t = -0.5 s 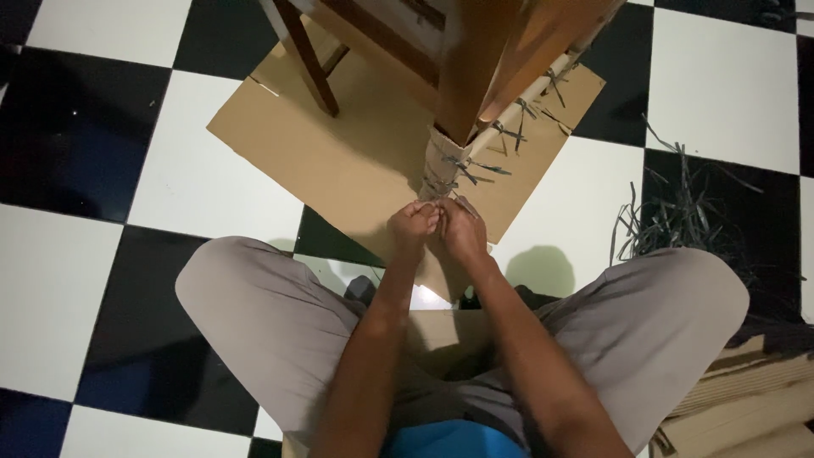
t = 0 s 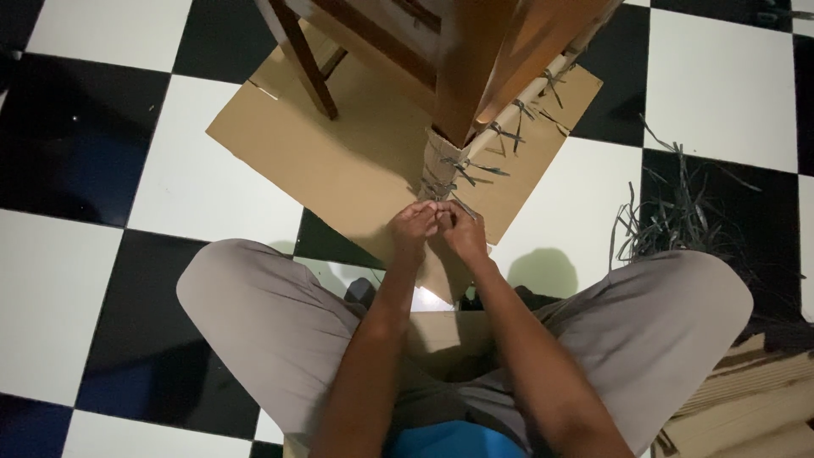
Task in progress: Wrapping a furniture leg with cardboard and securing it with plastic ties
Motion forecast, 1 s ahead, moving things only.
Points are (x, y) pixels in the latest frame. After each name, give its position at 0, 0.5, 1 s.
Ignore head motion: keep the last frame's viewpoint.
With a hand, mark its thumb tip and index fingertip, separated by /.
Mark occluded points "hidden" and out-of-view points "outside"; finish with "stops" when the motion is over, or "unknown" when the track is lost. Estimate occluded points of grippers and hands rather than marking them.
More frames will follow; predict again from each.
left hand: (425, 207)/(431, 203) (421, 197)/(416, 199) (407, 192)/(412, 190)

